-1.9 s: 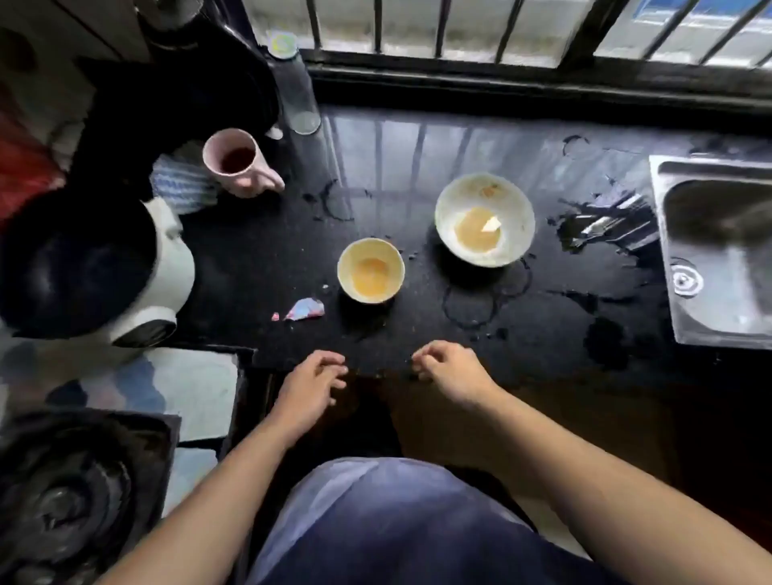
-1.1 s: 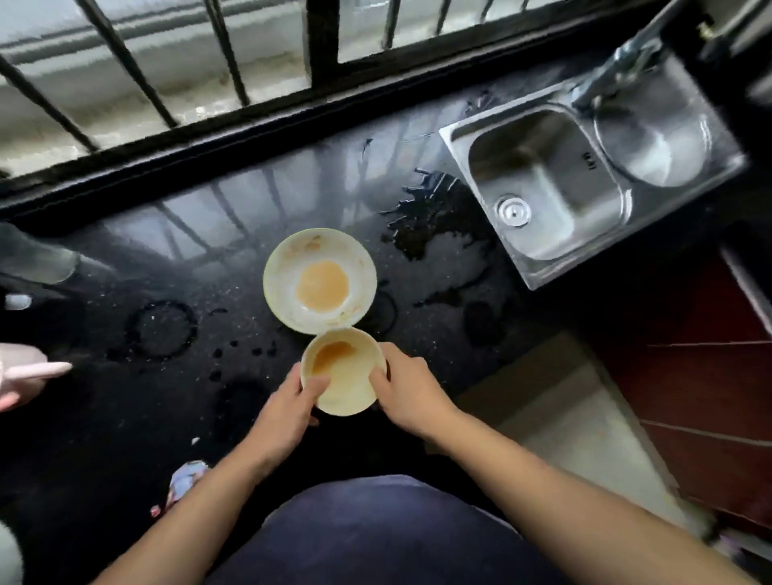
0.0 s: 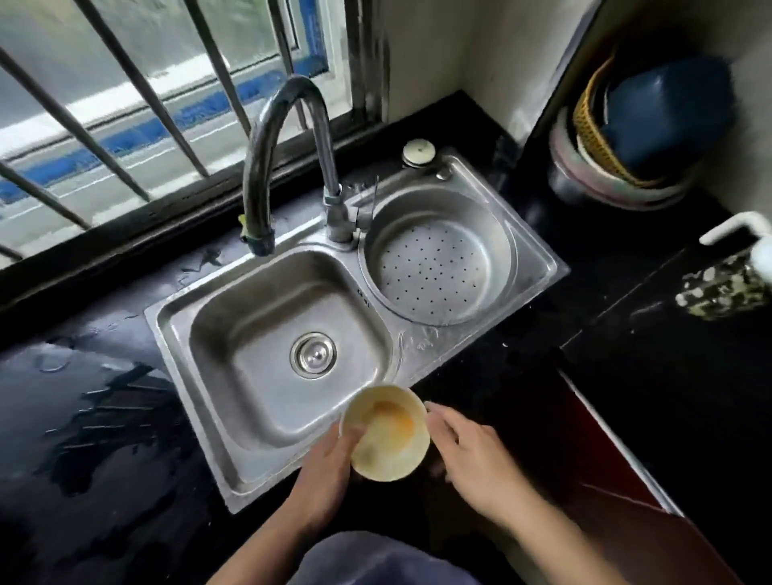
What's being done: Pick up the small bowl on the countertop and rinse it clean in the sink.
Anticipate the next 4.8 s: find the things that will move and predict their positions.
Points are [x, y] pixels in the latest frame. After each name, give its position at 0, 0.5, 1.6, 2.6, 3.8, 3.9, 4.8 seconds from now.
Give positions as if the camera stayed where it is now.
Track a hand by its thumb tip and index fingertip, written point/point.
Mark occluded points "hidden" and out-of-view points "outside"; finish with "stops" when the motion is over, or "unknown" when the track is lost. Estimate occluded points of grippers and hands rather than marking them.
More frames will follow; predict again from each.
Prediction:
small cream bowl: [385, 432] [327, 313] [295, 326] [278, 315] [288, 321] [289, 323] [284, 317]
left hand: [362, 423]/[376, 414] [303, 328]/[319, 326] [281, 344]/[295, 346] [301, 343]/[270, 332] [278, 330]/[290, 341] [278, 340]/[300, 344] [272, 345]/[261, 310]
right hand: [429, 415]/[414, 407] [357, 182]/[371, 203] [368, 202]/[368, 215] [293, 340]/[263, 345] [316, 341]/[311, 330] [308, 333]/[302, 320] [364, 208]/[362, 203]

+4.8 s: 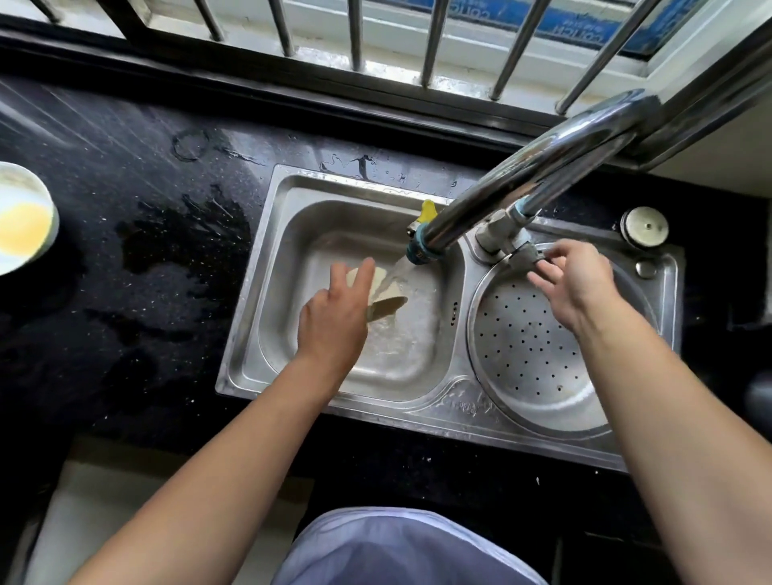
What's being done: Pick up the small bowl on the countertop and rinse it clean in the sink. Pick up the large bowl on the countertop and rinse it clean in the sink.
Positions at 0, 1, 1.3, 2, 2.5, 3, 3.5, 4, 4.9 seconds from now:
small cream bowl: [376, 294] [411, 318] [435, 344] [495, 345] [487, 347] [497, 348] stops
left hand: [346, 304]/[363, 264] [399, 326]/[428, 349] [416, 313]/[448, 350] [473, 431]/[452, 378] [475, 433]/[454, 378] [442, 431]/[441, 402] outside outside outside
right hand: [539, 253]/[541, 246] [405, 322]/[436, 286] [453, 324]/[436, 343] [508, 344]/[503, 355] [493, 345]/[494, 369] [512, 355]/[512, 354] [340, 551]/[345, 555] [196, 568]/[218, 555] outside

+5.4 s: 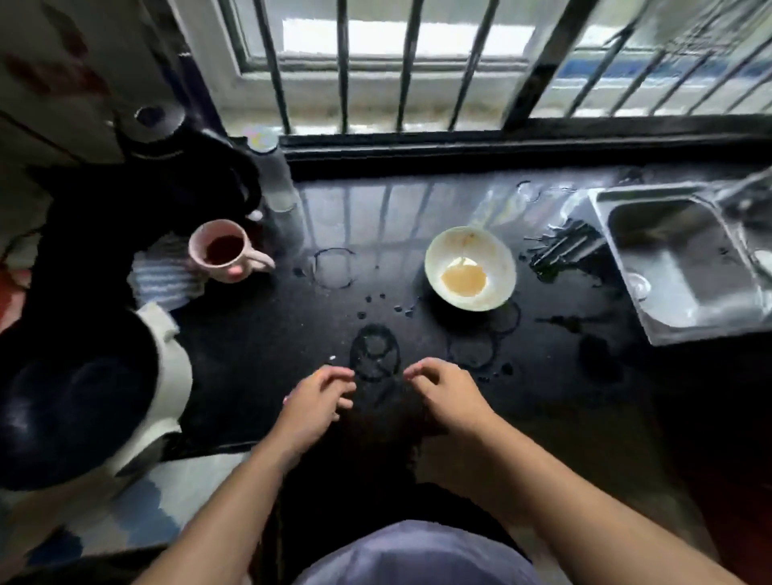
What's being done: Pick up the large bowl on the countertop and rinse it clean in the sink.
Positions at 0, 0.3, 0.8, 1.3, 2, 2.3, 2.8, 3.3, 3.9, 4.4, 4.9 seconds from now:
large white bowl: [470, 268] [468, 271] [488, 293] [620, 438] outside outside [741, 273] [713, 244] [702, 248] [717, 248] [706, 260]
left hand: [343, 385]/[355, 380] [415, 276]/[415, 264] [469, 283]/[461, 268] [613, 420]/[620, 415] outside outside outside/[762, 267] [753, 252]/[728, 241] [743, 257]/[711, 247] [745, 260]/[724, 249] [741, 269]/[719, 264]
right hand: [415, 380]/[403, 379] [503, 288]/[525, 276] [532, 316]/[530, 309] [687, 498]/[681, 489] outside outside outside outside outside outside [737, 241]/[719, 240]

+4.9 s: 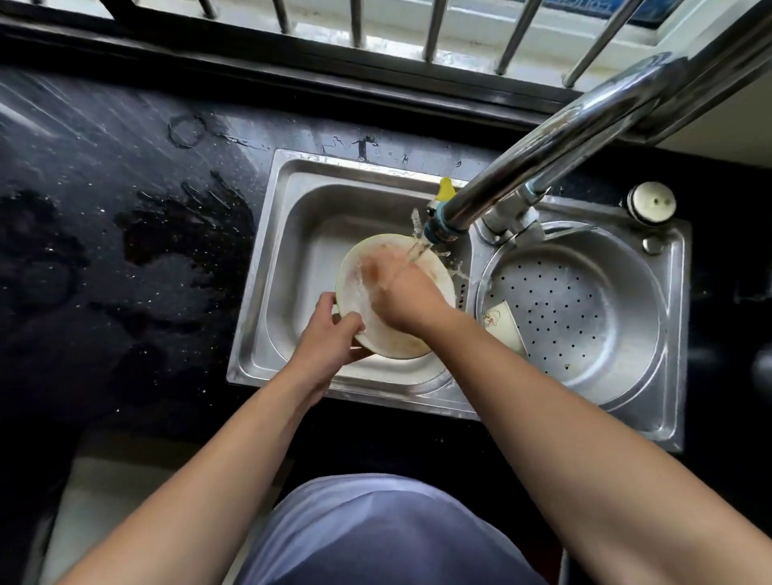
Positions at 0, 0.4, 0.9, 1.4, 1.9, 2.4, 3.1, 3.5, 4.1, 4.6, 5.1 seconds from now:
large white bowl: [394, 296] [388, 297] [380, 291] [389, 301] [391, 306] [375, 302] [376, 290] [383, 289] [373, 284] [345, 262] [391, 303]
left hand: [358, 324]/[357, 308] [358, 326]/[357, 309] [353, 324]/[350, 307] [358, 335]/[355, 314] [360, 332]/[357, 318] [351, 329]/[346, 312] [356, 311]/[348, 302] [353, 318]/[362, 309] [347, 296]/[380, 318] [362, 291]/[353, 274] [364, 336]/[378, 333]
right hand: [378, 283]/[369, 274] [353, 285]/[354, 286] [355, 314]/[359, 325] [396, 308]/[397, 313] [360, 288]/[353, 296] [376, 327]/[376, 339] [348, 299]/[342, 311] [422, 326]/[421, 292] [395, 282]/[391, 290] [492, 288]/[487, 283] [560, 256]/[578, 232]

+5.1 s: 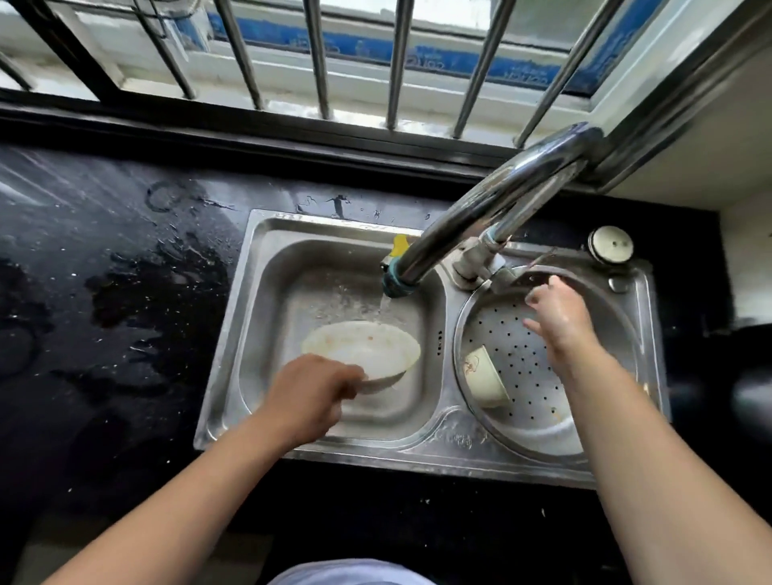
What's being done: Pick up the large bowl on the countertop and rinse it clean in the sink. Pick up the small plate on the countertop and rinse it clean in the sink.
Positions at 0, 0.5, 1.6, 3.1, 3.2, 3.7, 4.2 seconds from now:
large white bowl: [361, 356] [416, 384] [518, 304] [515, 315] stops
left hand: [338, 390]/[353, 386] [367, 359]/[397, 354] [472, 480]/[480, 445] [463, 481]/[480, 447] [464, 482]/[481, 446] [442, 543]/[469, 549] outside
right hand: [527, 299]/[544, 275] [469, 367]/[452, 366] [512, 289]/[522, 293] [518, 321]/[506, 313] [532, 343]/[518, 336] outside outside

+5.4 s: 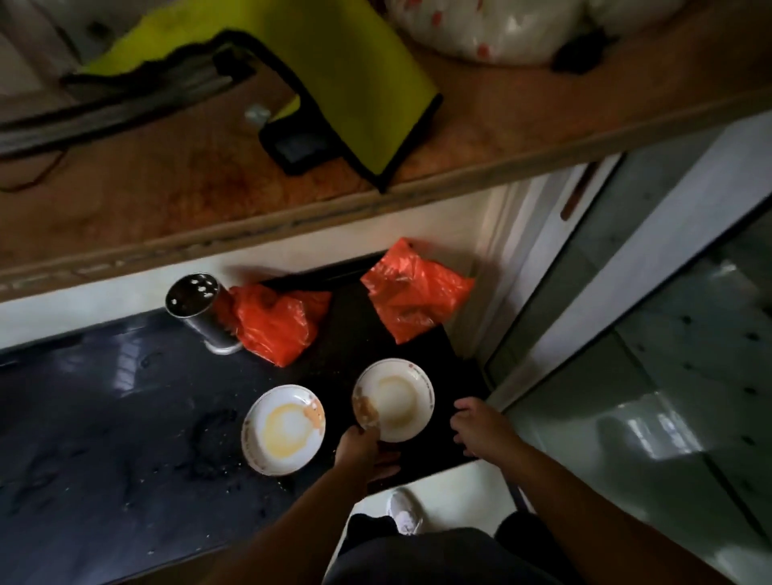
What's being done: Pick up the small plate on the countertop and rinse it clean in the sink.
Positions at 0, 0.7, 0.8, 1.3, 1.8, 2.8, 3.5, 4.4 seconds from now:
small plate with bear print: [393, 399] [394, 504] outside outside hidden hidden hidden hidden
left hand: [378, 416]/[382, 430] [376, 538]/[380, 536] outside outside outside outside outside outside
right hand: [451, 419]/[451, 402] [400, 439]/[400, 436] [381, 485]/[384, 483] outside outside outside outside outside

